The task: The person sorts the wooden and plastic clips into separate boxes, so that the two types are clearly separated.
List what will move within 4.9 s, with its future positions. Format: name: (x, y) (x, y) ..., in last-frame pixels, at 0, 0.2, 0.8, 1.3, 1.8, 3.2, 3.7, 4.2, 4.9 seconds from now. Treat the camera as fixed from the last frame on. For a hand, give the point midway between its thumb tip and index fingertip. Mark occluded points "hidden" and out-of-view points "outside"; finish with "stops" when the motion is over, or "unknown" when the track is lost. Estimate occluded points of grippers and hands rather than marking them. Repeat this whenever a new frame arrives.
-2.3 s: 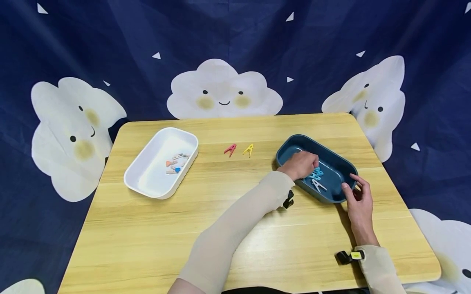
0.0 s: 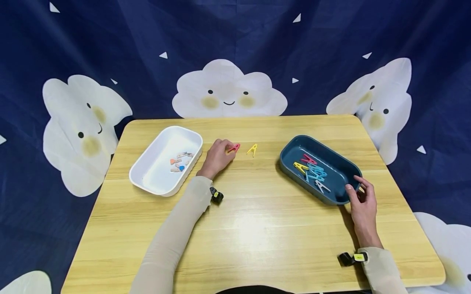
red plastic clip: (234, 149) (233, 148) (235, 147) (262, 143) (304, 153) (328, 184) stops
left hand: (233, 150) (231, 151) (233, 151) (259, 146) (299, 155) (327, 184) (322, 173) (299, 161) (256, 149)

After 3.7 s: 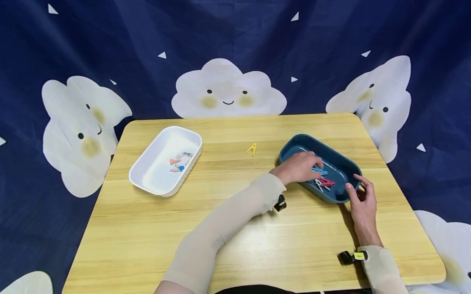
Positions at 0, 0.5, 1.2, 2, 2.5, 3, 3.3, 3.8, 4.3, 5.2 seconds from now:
yellow plastic clip: (252, 149) (252, 149) (252, 149) (251, 150) (255, 148) (274, 144) (289, 146) (313, 154) (331, 165) (332, 176)
left hand: (322, 172) (299, 160) (255, 149) (245, 151) (249, 148) (268, 144) (282, 145) (305, 152) (324, 161) (328, 172)

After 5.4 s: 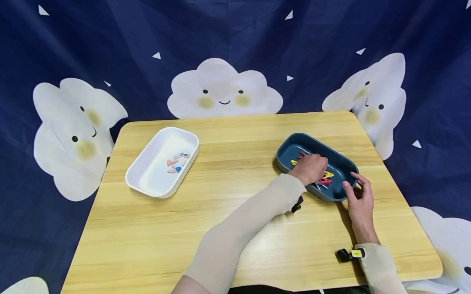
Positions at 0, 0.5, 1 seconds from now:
left hand: (324, 171) (314, 165) (301, 156)

